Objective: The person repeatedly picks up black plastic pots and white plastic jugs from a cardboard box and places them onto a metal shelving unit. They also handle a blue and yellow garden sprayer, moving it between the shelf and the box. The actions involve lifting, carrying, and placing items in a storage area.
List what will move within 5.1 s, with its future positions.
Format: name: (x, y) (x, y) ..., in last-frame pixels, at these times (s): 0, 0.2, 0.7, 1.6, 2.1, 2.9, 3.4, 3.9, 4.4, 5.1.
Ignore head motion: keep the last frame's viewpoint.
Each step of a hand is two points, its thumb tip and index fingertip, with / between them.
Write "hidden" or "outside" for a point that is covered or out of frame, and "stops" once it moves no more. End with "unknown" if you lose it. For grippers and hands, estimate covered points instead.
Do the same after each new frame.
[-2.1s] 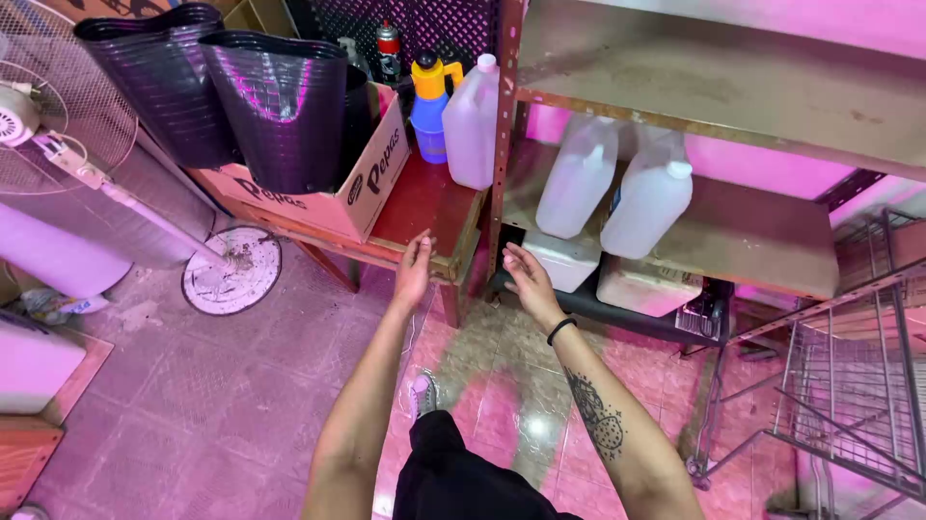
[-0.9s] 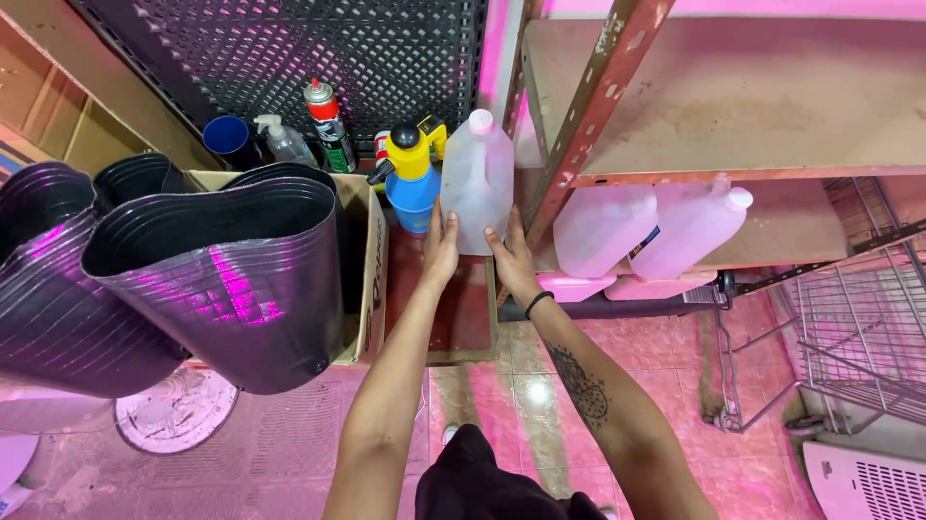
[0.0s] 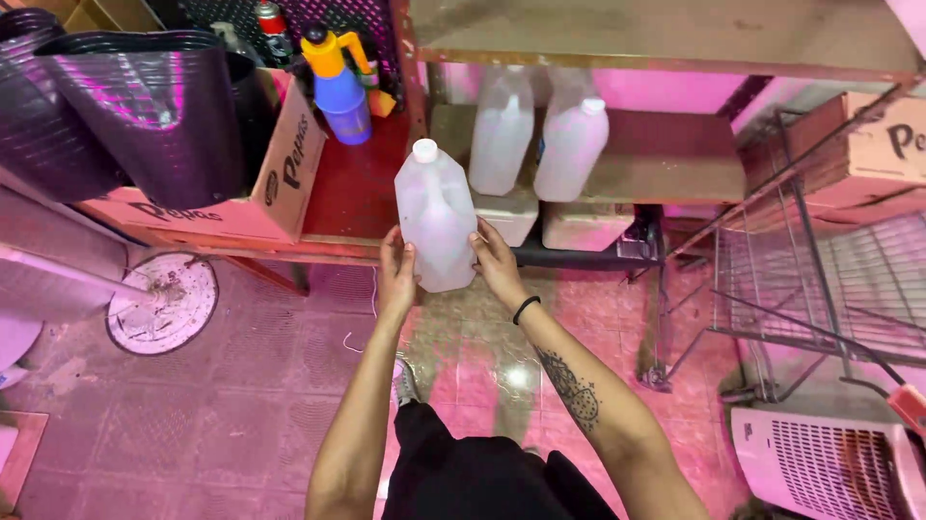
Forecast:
translucent white plastic jug: (435, 220) (506, 247) (658, 248) (681, 153) (678, 140) (680, 151) stops
blue and yellow garden sprayer: (336, 90) (336, 90) (336, 90) (336, 90) (336, 90) (336, 90) (336, 90) (336, 90) (340, 95) (338, 110)
left hand: (410, 244)/(396, 225) (474, 266)/(463, 244) (618, 262)/(608, 238) (649, 165)/(639, 153) (650, 154)/(635, 145) (530, 252)/(530, 240) (406, 248)/(404, 236) (335, 154)/(327, 147) (322, 109)/(315, 105) (328, 135)/(317, 130)
right hand: (470, 232)/(475, 214) (538, 260)/(540, 241) (681, 272)/(682, 255) (702, 173)/(702, 165) (702, 155)/(703, 148) (615, 238)/(605, 227) (496, 232)/(484, 220) (383, 144)/(382, 137) (350, 90)/(365, 91) (340, 101)/(358, 98)

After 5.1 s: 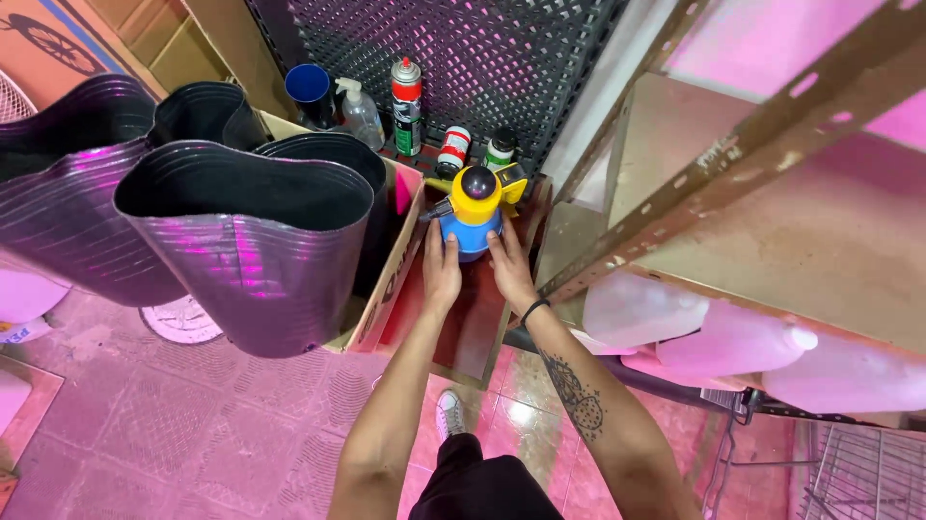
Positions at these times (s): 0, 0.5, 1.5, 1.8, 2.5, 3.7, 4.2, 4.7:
blue and yellow garden sprayer: (472, 214) (502, 346) outside (887, 518) (887, 385) (902, 352) stops
left hand: (449, 235)/(434, 216) (491, 387)/(468, 356) outside outside/(864, 500) (925, 410)/(898, 379) outside/(829, 487) outside outside
right hand: (486, 225)/(501, 208) (535, 397)/(546, 353) outside outside outside outside outside outside/(617, 516)

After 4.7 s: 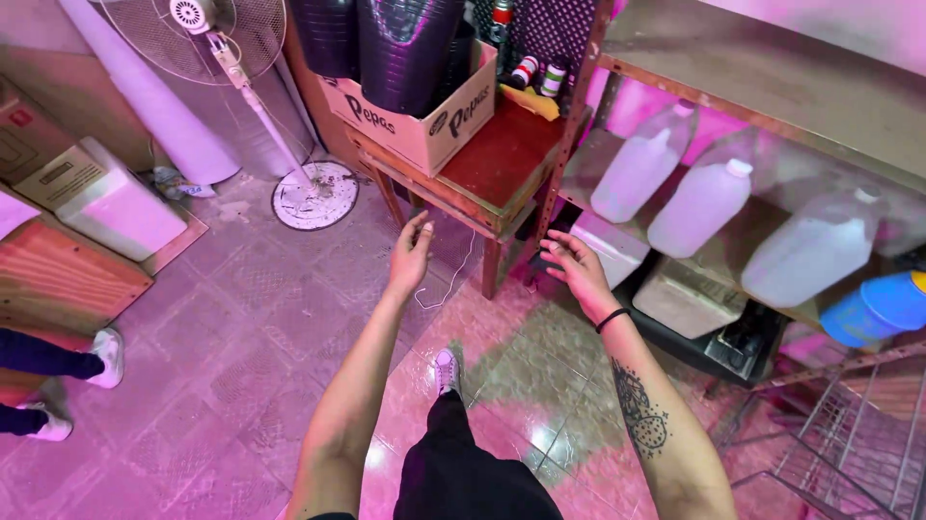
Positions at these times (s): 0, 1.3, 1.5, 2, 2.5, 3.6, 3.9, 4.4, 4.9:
wide flattened black plastic pot stack: (405, 51) (406, 26) (410, 15) (571, 31) (717, 13) outside outside stops
left hand: (429, 225)/(428, 210) (361, 50)/(362, 45) (361, 49)/(361, 39) (501, 87)/(493, 59) (631, 40)/(633, 5) outside (584, 57)/(588, 27) (452, 156)/(450, 139) (336, 97)/(332, 87)
right hand: (551, 245)/(548, 230) (425, 78)/(447, 73) (443, 78)/(465, 65) (604, 113)/(632, 85) (728, 92)/(771, 66) (705, 27)/(745, 14) (683, 72)/(706, 56) (565, 152)/(566, 135) (450, 105)/(454, 94)

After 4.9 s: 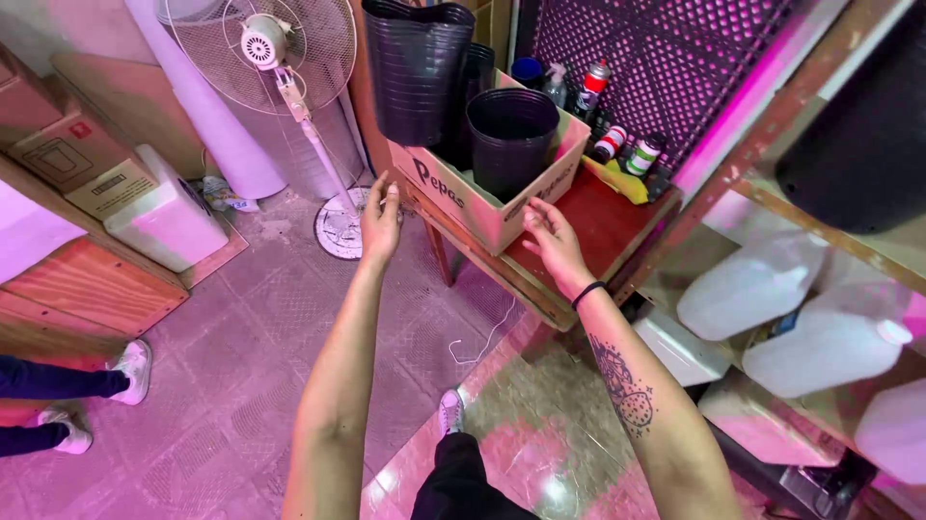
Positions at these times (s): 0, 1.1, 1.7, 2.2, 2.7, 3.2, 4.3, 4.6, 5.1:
large dented black plastic pot stack: (417, 72) (421, 81) (500, 123) (860, 299) outside outside outside stops
left hand: (393, 188)/(390, 173) (365, 81)/(375, 77) (445, 173)/(435, 132) (755, 346)/(747, 272) outside outside (834, 257)/(842, 217) (680, 276)/(677, 240) (536, 228)/(527, 203)
right hand: (528, 215)/(531, 197) (440, 121)/(464, 114) (547, 178)/(571, 151) (906, 391)/outside outside outside outside (804, 317)/(818, 286) (667, 259)/(676, 233)

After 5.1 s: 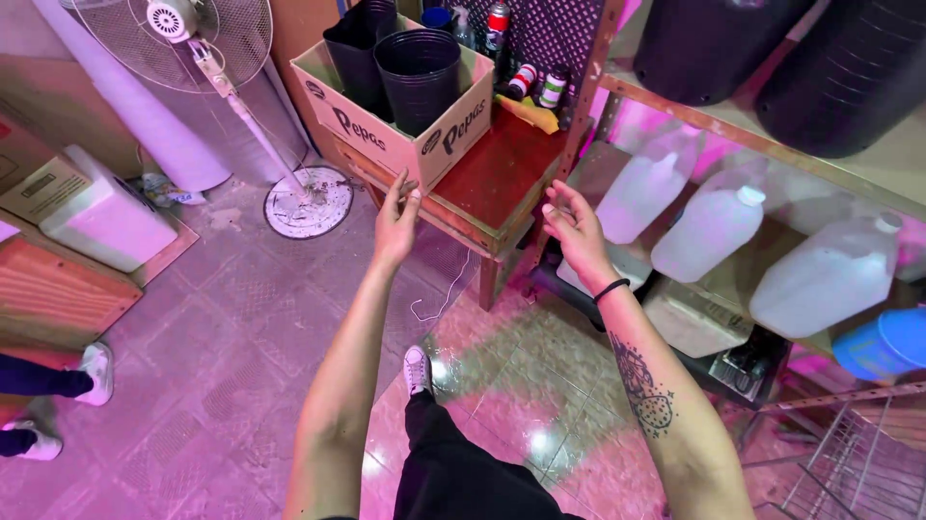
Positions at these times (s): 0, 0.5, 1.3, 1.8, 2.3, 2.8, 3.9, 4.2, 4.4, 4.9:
round black plastic pot stack: (420, 79) (420, 79) (427, 117) (423, 59) (445, 54) (613, 157) outside outside outside outside
left hand: (415, 192)/(405, 168) (385, 113)/(380, 92) (398, 150)/(390, 109) (383, 86)/(363, 37) (393, 85)/(369, 28) (568, 250)/(537, 153) outside outside outside outside
right hand: (544, 208)/(554, 181) (472, 128)/(489, 112) (442, 134)/(468, 103) (419, 84)/(449, 37) (427, 105)/(473, 35) (621, 275)/(724, 204) outside outside outside outside

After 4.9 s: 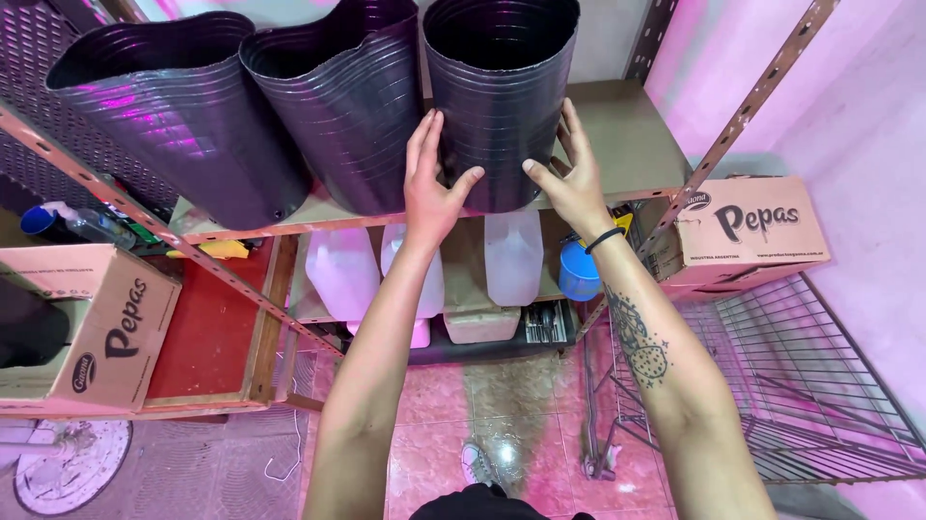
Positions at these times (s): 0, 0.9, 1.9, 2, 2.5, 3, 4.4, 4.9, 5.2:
round black plastic pot stack: (496, 101) (475, 143) stops
small crumpled black plastic pot stack: (26, 325) (26, 325) (26, 325) (26, 325) (26, 325) (25, 322) (58, 296) (377, 300) (547, 297)
left hand: (481, 168)/(440, 112) (399, 285)/(357, 250) outside outside outside outside outside (322, 477)/(232, 392) (513, 479)/(445, 372)
right hand: (523, 163)/(565, 97) (533, 253)/(546, 205) (200, 450)/(182, 407) (158, 443)/(139, 402) (3, 372)/(7, 327) outside/(32, 323) (41, 393)/(78, 312) (396, 447)/(443, 365) (569, 455)/(638, 380)

